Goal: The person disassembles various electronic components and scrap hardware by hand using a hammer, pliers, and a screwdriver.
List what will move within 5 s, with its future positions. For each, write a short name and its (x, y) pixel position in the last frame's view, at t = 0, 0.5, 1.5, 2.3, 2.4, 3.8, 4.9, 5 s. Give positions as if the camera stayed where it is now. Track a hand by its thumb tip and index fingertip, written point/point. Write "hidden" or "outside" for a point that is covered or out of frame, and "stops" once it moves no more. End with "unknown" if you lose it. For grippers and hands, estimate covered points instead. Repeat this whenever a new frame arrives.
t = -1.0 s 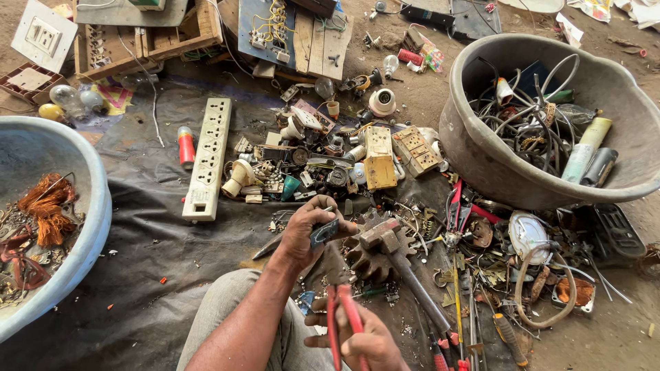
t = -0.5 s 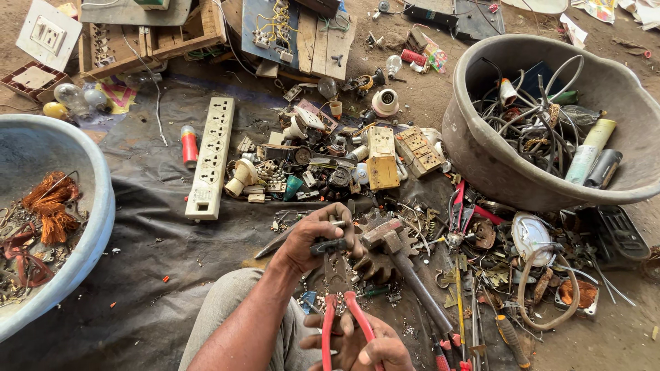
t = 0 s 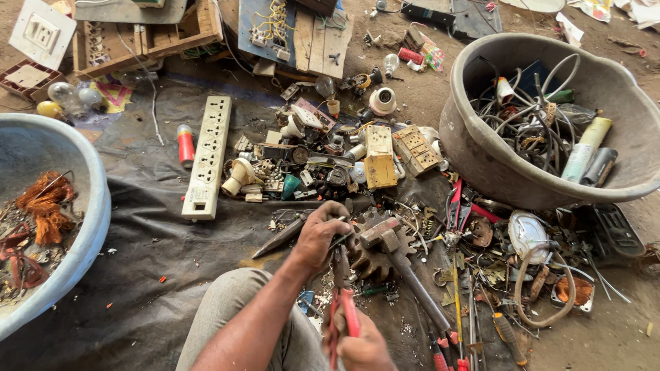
red-handled pliers: (343, 296) (353, 302) (343, 298) (352, 296) (351, 303) (322, 313) stops
small dark blue electrical component: (338, 238) (310, 215) (336, 244) (312, 211) (315, 222) (332, 236) (348, 248) (347, 248)
green-handled screwdriver: (369, 292) (369, 292) (369, 292) (369, 292) (369, 292) (372, 291) (376, 277) (375, 277)
left hand: (346, 226)/(346, 216) (302, 198)/(303, 194) (344, 233)/(352, 222) (308, 193)/(310, 188) (315, 198)/(317, 193) (341, 216)/(342, 210) (359, 235)/(360, 225) (359, 234)/(360, 224)
right hand: (348, 349)/(336, 323) (347, 336)/(335, 318) (369, 355)/(336, 331) (349, 340)/(342, 315) (353, 340)/(342, 309) (374, 286)/(366, 278) (370, 277)/(358, 271) (373, 276)/(359, 272)

